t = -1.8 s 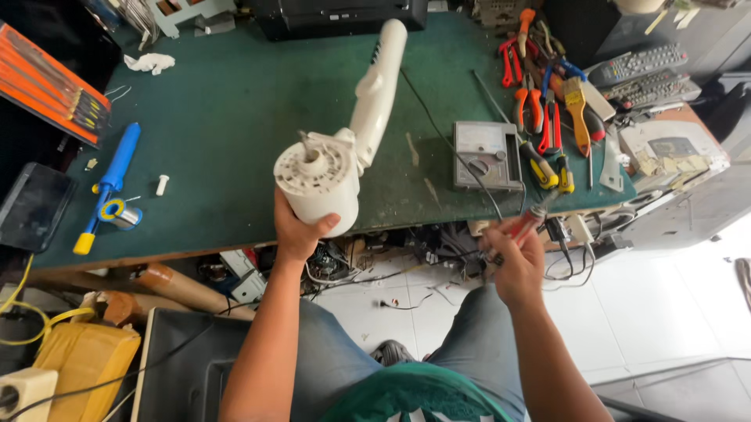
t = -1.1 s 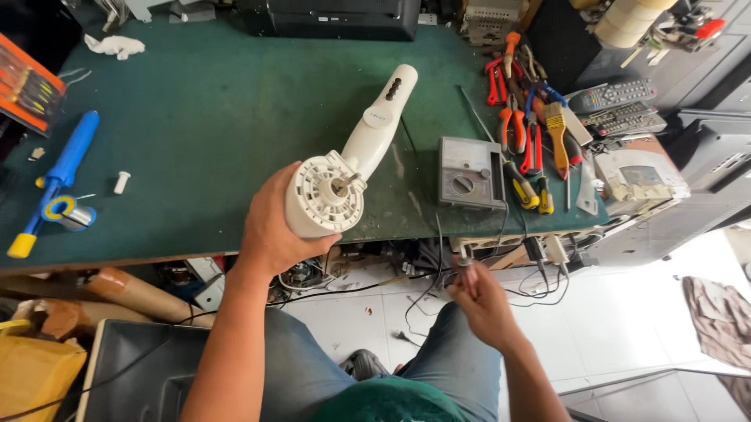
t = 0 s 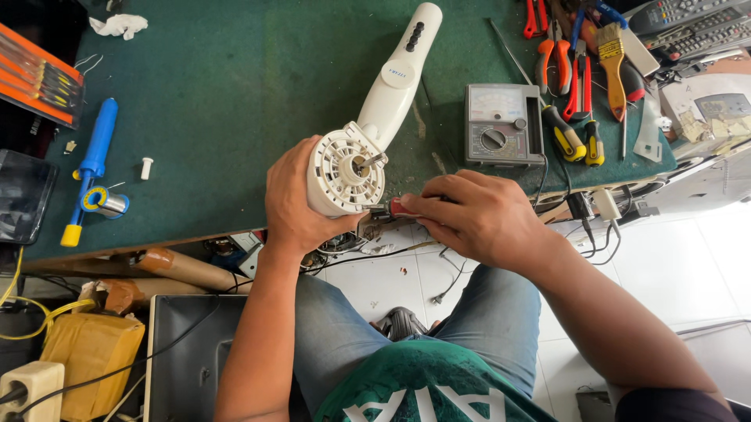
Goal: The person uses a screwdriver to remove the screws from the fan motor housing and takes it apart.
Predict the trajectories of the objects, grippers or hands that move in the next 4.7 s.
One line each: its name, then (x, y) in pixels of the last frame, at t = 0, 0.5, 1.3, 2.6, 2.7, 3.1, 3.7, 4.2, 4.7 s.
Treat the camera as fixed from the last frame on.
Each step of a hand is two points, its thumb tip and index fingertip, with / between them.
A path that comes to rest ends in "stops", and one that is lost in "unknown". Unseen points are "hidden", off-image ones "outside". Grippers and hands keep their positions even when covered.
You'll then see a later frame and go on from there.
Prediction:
white fan neck with motor: (377, 123) (378, 125) (376, 121) (374, 123) (374, 123) (368, 111) (364, 112) (353, 112) (345, 102)
white plastic motor cover: (320, 188) (323, 191) (318, 189) (310, 185) (306, 185) (312, 186) (312, 183) (307, 180) (305, 169)
red striped screwdriver: (401, 209) (398, 206) (412, 206) (397, 199) (395, 197) (389, 202) (372, 202) (359, 197) (351, 183)
left hand: (366, 211)/(315, 140) (370, 210)/(318, 140) (363, 203)/(309, 134) (353, 191)/(294, 125) (352, 189)/(294, 125) (343, 173)/(277, 119) (336, 170)/(268, 119) (335, 169)/(261, 128) (327, 160)/(254, 129)
right hand: (419, 211)/(405, 205) (419, 210)/(403, 205) (409, 217)/(401, 194) (398, 214)/(395, 193) (395, 210)/(392, 190) (382, 213)/(390, 189) (363, 213)/(376, 193) (348, 207)/(361, 189) (342, 195)/(355, 178)

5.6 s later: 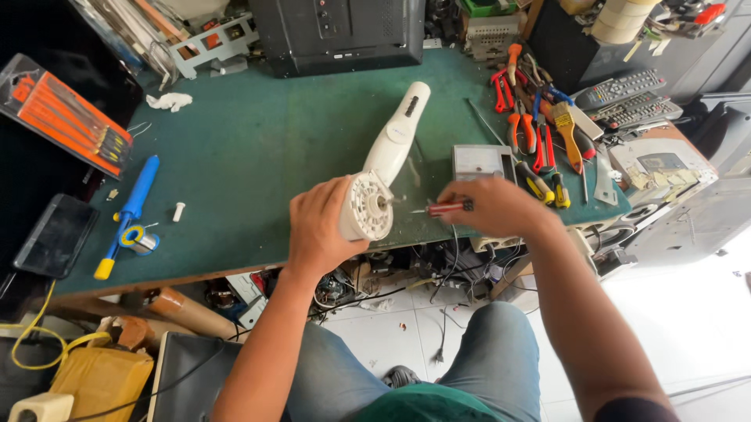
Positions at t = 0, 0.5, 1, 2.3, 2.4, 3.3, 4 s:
white plastic motor cover: (343, 211) (347, 205) (260, 201) (171, 148) (177, 137) stops
red striped screwdriver: (444, 209) (417, 217) (430, 217) (415, 217) (417, 218) (423, 214) (543, 155)
left hand: (365, 233)/(351, 176) (364, 241)/(373, 198) (279, 226)/(263, 177) (205, 174)/(151, 176) (206, 173)/(151, 176) (217, 179)/(166, 170) (214, 179)/(168, 166)
right hand: (440, 217)/(439, 207) (401, 231)/(417, 218) (414, 232)/(431, 220) (410, 230)/(428, 229) (411, 231)/(429, 229) (411, 231)/(429, 223) (545, 176)/(561, 166)

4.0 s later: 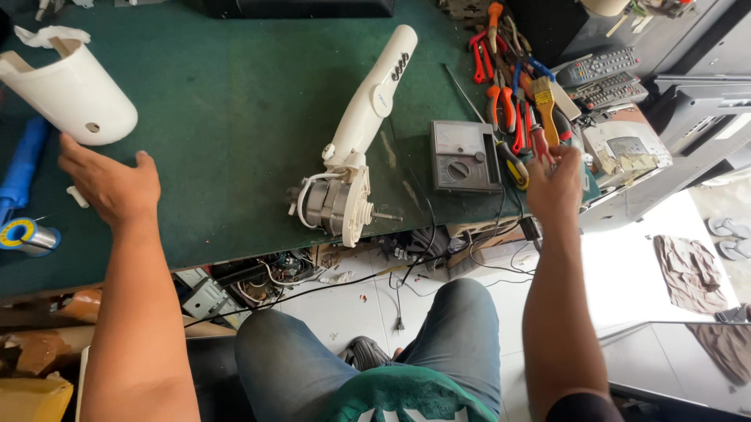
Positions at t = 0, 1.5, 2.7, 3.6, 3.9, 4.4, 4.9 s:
white fan neck with motor: (353, 138) (372, 79) (269, 205) (263, 226) (265, 232) (260, 234) (253, 235)
black fan power cord: (431, 223) (401, 214) (254, 268) (249, 328) (261, 341) (276, 337) (284, 344)
left hand: (138, 152)/(66, 134) (403, 83)/(394, 79) (232, 273)/(324, 163) (162, 274)/(213, 189) (157, 272)/(204, 191) (167, 256)/(196, 198) (161, 259)/(188, 203)
right hand: (534, 162)/(550, 152) (476, 308)/(476, 299) (404, 339)/(397, 322) (376, 319)/(380, 324) (381, 325)/(370, 347) (359, 351)/(380, 353) (374, 330)/(351, 349)

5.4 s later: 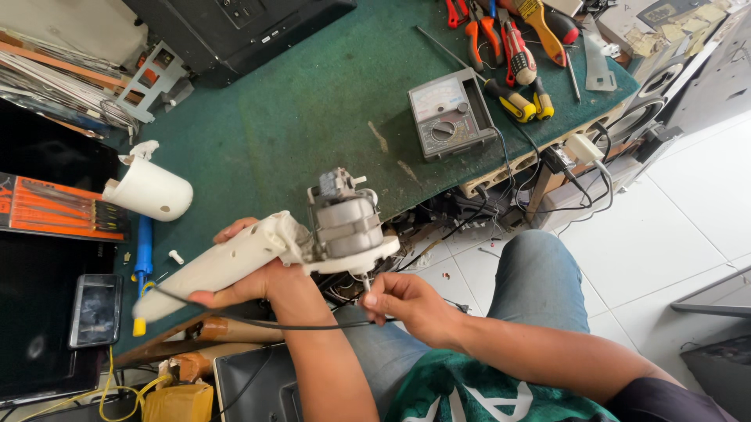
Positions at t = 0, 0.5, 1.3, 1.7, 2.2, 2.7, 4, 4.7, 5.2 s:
white fan neck with motor: (270, 244) (231, 191) (260, 145) (262, 144) (270, 145) (265, 149) (269, 149) stops
black fan power cord: (287, 326) (419, 276) (315, 256) stops
left hand: (193, 295)/(214, 247) (261, 171)/(183, 197) (280, 155)/(247, 138) (273, 166)/(275, 143) (283, 174)/(283, 150) (276, 179)/(278, 152) (284, 180)/(284, 154) stops
right hand: (367, 297)/(375, 312) (377, 223)/(382, 231) (367, 168)/(385, 186) (373, 175)/(371, 167) (370, 171)/(384, 188) (375, 199)/(385, 194) (368, 178)/(379, 182) stops

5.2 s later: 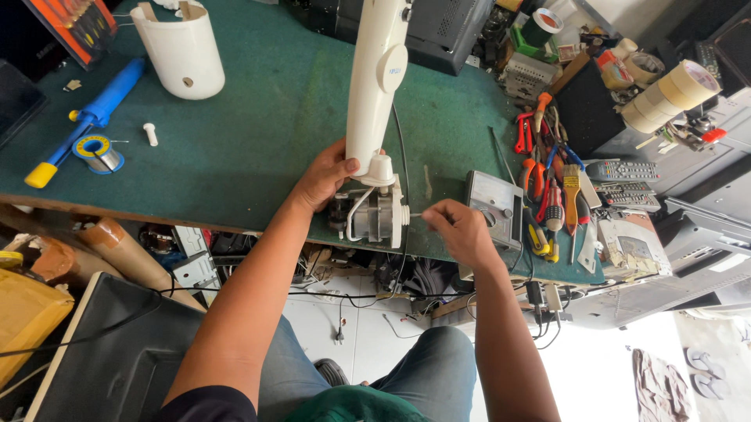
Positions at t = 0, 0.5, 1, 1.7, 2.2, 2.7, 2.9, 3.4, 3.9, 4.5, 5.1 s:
white fan neck with motor: (367, 127) (367, 124) (366, 127) (367, 129) (365, 126) (330, 126) (334, 124) (322, 113) (285, 156) (249, 218) (251, 253)
black fan power cord: (404, 256) (404, 256) (404, 256) (404, 256) (404, 256) (406, 261) (412, 269) (433, 188) (413, 222) (412, 262) (397, 267)
left hand: (362, 161)/(370, 137) (362, 159)/(370, 135) (361, 160)/(370, 138) (360, 162)/(369, 140) (358, 162)/(369, 138) (315, 150)/(358, 147) (322, 149)/(361, 145) (317, 131)/(337, 129) (276, 194)/(310, 158) (255, 277)/(273, 193) (235, 299)/(264, 201)
right hand: (428, 214)/(427, 218) (424, 204)/(422, 229) (421, 218)/(421, 213) (424, 221)/(423, 214) (430, 205)/(420, 227) (393, 258)/(405, 235) (386, 257)/(399, 238) (404, 218)/(410, 215) (395, 296)/(396, 287) (403, 336)/(402, 317) (396, 332)/(392, 318)

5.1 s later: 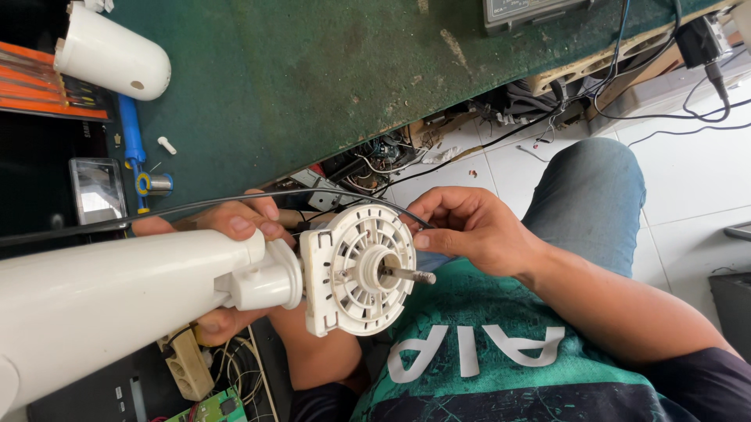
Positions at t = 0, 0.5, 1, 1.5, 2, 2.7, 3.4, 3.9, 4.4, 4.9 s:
white fan neck with motor: (170, 281) (174, 261) (176, 234) (185, 177) (225, 153) (221, 140) outside outside outside outside
black fan power cord: (346, 193) (352, 182) (343, 174) (371, 158) (381, 161) (398, 139) (495, 76) (480, 88) stops
left hand: (186, 321)/(146, 232) (201, 309)/(160, 206) (208, 280)/(238, 215) (203, 226)/(255, 186) (229, 195)/(263, 132) (214, 186)/(261, 111) (310, 8)/(321, 1) outside/(326, 10) (318, 142)/(283, 127) (307, 101)/(276, 87)
right hand: (415, 242)/(407, 227) (417, 240)/(402, 225) (410, 237)/(404, 231) (417, 244)/(428, 229) (404, 274)/(405, 251) (411, 280)/(414, 254) (454, 173)/(455, 132) (460, 201)/(458, 156) outside outside

